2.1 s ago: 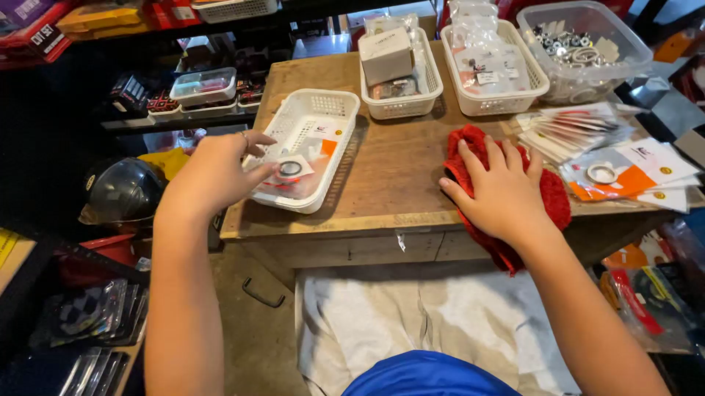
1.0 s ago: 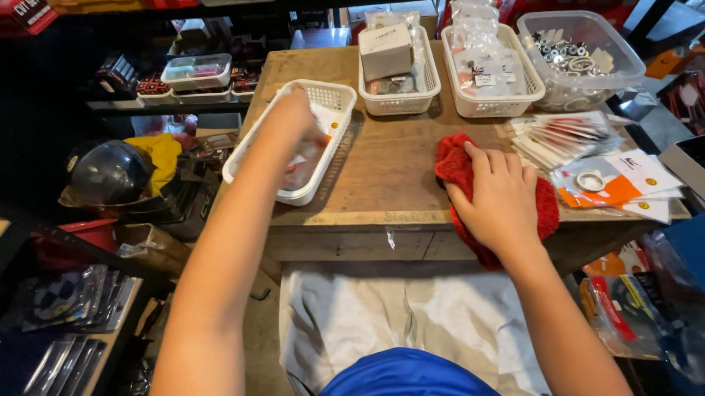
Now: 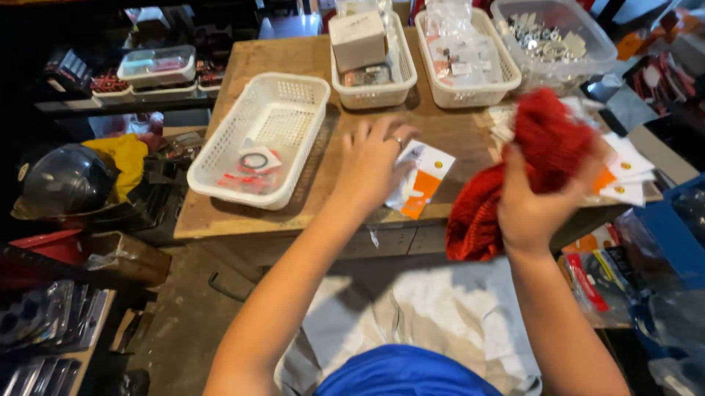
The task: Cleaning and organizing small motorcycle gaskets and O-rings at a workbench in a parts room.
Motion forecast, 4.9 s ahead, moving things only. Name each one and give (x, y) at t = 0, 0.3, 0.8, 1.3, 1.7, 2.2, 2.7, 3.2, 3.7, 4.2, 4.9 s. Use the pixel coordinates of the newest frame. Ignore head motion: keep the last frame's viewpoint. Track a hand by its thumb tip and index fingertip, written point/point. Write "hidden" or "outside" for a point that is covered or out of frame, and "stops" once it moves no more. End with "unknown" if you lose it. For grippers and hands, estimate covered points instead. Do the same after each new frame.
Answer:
red cloth: (523, 171) (466, 194) (465, 201) (463, 211) (473, 194) (470, 194) (472, 218) (465, 222) (446, 220) (469, 223) (468, 203)
orange and white gasket packet: (419, 179) (412, 199) (420, 159) (419, 156) (415, 163) (416, 166) (413, 162) (411, 161) (411, 157) (412, 162) (410, 164)
left hand: (409, 165)/(414, 133) (397, 173)/(395, 167) (397, 163)/(407, 147) (397, 162)/(405, 140) (395, 162)/(403, 135) (396, 165)/(403, 139) (394, 165)/(400, 138) (394, 164)/(399, 140) (395, 165)/(396, 134) (396, 165)/(397, 135) (396, 163)/(401, 137)
right hand: (514, 149)/(583, 127) (420, 194)/(419, 146) (438, 192)/(426, 163) (440, 214)/(416, 186) (449, 181)/(438, 153) (450, 166)/(442, 146) (455, 224)/(432, 192) (460, 223)/(427, 200) (439, 218)/(397, 197) (456, 212)/(418, 198) (446, 180)/(436, 156)

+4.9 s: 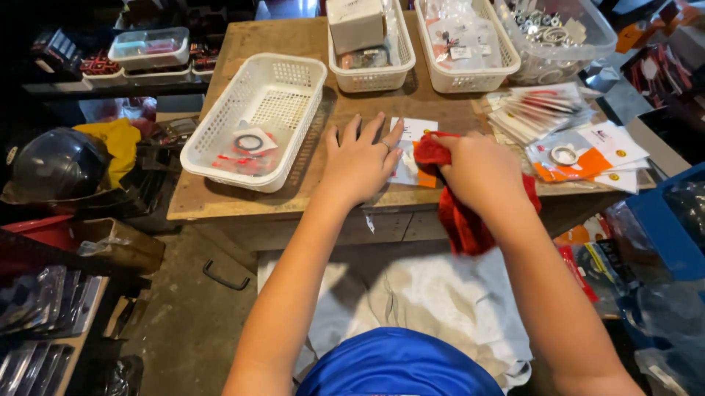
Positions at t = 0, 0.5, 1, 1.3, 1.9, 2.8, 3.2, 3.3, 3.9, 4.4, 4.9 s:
red cloth: (468, 192) (463, 196) (465, 192) (470, 195) (470, 200) (465, 185) (473, 211) (468, 210) (471, 215) (463, 184) (463, 194)
orange and white gasket packet: (411, 152) (412, 148) (413, 152) (412, 146) (400, 127) (390, 151) (387, 149) (388, 145) (388, 149) (383, 145) (377, 144)
left hand: (397, 152)/(401, 126) (396, 152)/(403, 124) (407, 146)/(404, 112) (440, 222)/(429, 160) (433, 140)/(411, 127) (420, 193)/(409, 153) (415, 189)/(405, 151) (417, 188)/(407, 150) (416, 191)/(406, 153) (417, 187)/(404, 149) (400, 165)/(400, 140)
right hand: (446, 169)/(437, 145) (439, 190)/(437, 153) (446, 164)/(440, 144) (447, 160)/(441, 141) (446, 171)/(440, 152) (433, 140)/(422, 119) (453, 201)/(438, 167) (448, 187)/(433, 156) (450, 210)/(433, 170) (435, 158)/(424, 130) (442, 160)/(430, 138)

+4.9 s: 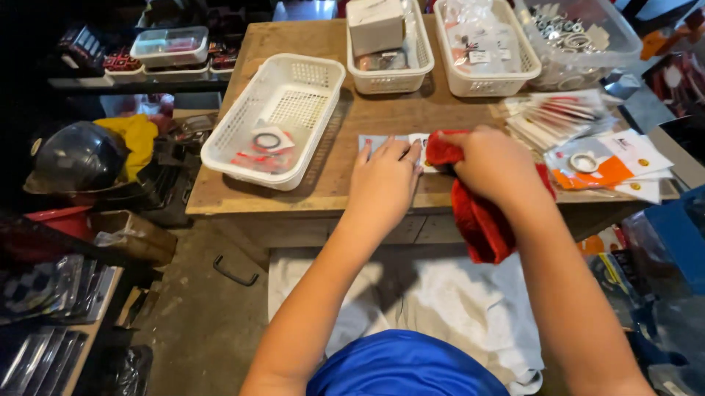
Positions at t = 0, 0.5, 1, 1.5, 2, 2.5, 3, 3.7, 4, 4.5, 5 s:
red cloth: (483, 200) (483, 199) (474, 196) (480, 196) (471, 200) (483, 207) (489, 215) (488, 200) (470, 193) (468, 198) (483, 206)
orange and white gasket packet: (397, 148) (401, 151) (396, 152) (406, 154) (410, 154) (423, 156) (420, 160) (414, 156) (400, 152) (408, 155) (416, 153)
left hand: (419, 170)/(420, 145) (414, 171)/(413, 148) (411, 172)/(413, 150) (411, 166)/(418, 152) (410, 169)/(416, 142) (416, 166)/(419, 140) (415, 169)/(419, 144) (412, 170)/(394, 109) (404, 173)/(391, 103) (415, 177)/(392, 108) (422, 174)/(409, 111)
right hand: (462, 166)/(450, 144) (468, 180)/(436, 153) (440, 165)/(424, 142) (441, 164)/(432, 136) (438, 168)/(432, 144) (458, 191)/(453, 162) (470, 206)/(460, 170) (458, 194)/(442, 164) (431, 175)/(423, 149) (436, 162)/(428, 143) (459, 180)/(453, 158)

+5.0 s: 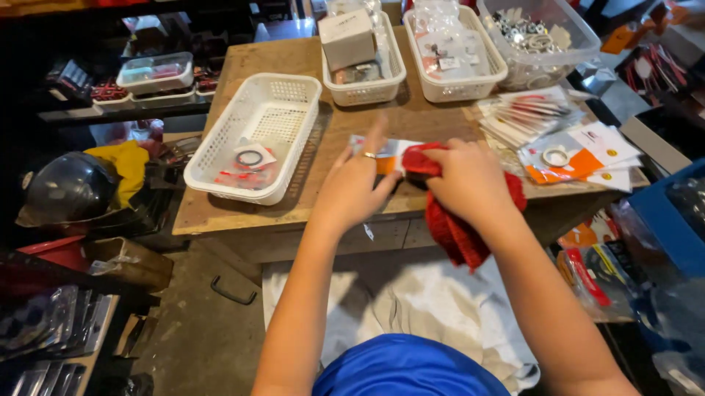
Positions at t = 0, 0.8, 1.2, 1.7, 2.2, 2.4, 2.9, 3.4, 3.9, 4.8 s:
red cloth: (458, 204) (461, 185) (480, 170) (454, 197) (452, 202) (444, 199) (445, 203) (450, 204) (457, 201) (434, 191)
orange and white gasket packet: (388, 156) (407, 168) (388, 146) (382, 181) (384, 173) (381, 173) (378, 173) (388, 162) (392, 168) (377, 170)
left hand: (395, 176)/(377, 116) (414, 225)/(412, 172) (367, 145)/(367, 120) (392, 174)/(391, 155) (387, 181)/(371, 124) (390, 178)/(367, 121) (388, 181)/(373, 123) (391, 179)/(375, 127) (390, 183)/(373, 129) (354, 164)/(346, 95)
right hand: (433, 179)/(426, 159) (453, 147)/(436, 114) (495, 119)/(500, 98) (435, 174)/(414, 152) (435, 191)/(415, 173) (429, 164)/(404, 148) (430, 179)/(401, 164) (441, 191)/(411, 172) (444, 187)/(415, 166) (425, 166)/(401, 136)

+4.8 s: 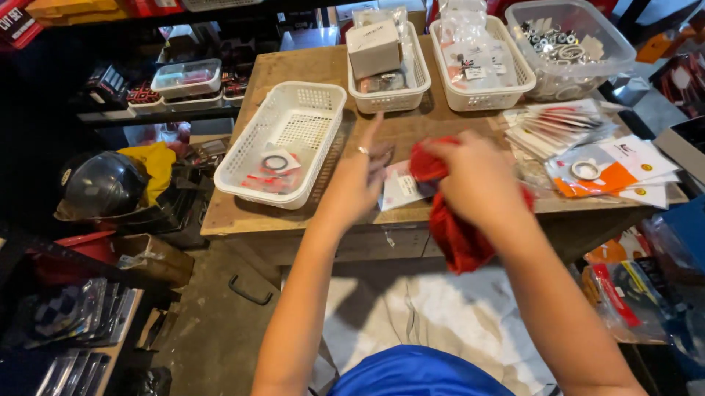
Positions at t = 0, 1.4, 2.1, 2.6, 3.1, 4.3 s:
red cloth: (460, 207) (457, 225) (493, 235) (503, 199) (515, 198) (504, 179)
orange and white gasket packet: (405, 184) (426, 169) (420, 177) (435, 186) (402, 152) (690, 168)
left hand: (382, 177)/(379, 110) (380, 181)/(387, 134) (379, 181)/(393, 140) (406, 210)/(420, 200) (369, 152)/(370, 141) (533, 201)/(547, 182)
right hand: (452, 182)/(429, 151) (437, 218)/(403, 201) (488, 213)/(443, 201) (466, 161)/(475, 108) (444, 188)/(446, 111) outside

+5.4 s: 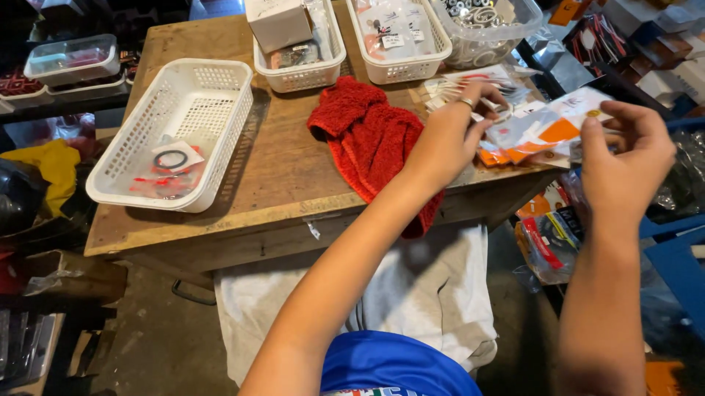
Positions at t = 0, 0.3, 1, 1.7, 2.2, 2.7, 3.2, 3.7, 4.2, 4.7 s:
red cloth: (372, 143) (372, 143) (372, 143) (367, 167) (371, 181) (453, 139) (404, 171) (408, 188) (419, 220) (425, 184)
clear bag with black O-ring: (171, 160) (171, 160) (171, 160) (171, 160) (149, 154) (345, 172) (345, 169) (345, 164) (349, 162) (347, 158)
left hand: (487, 124)/(498, 92) (487, 129)/(499, 103) (415, 131)/(439, 102) (160, 157)/(153, 140) (174, 168)/(148, 122) (338, 199)/(338, 135) (337, 165)/(331, 114) (335, 164)/(327, 115) (333, 163)/(323, 117) (332, 164)/(317, 121)
right hand: (594, 122)/(608, 110) (544, 132)/(554, 124) (533, 140)/(550, 119) (327, 160)/(330, 126) (347, 164)/(342, 132) (461, 103)/(478, 61) (352, 176)/(359, 145) (378, 164)/(377, 148) (384, 210)/(377, 189) (403, 143)/(410, 131)

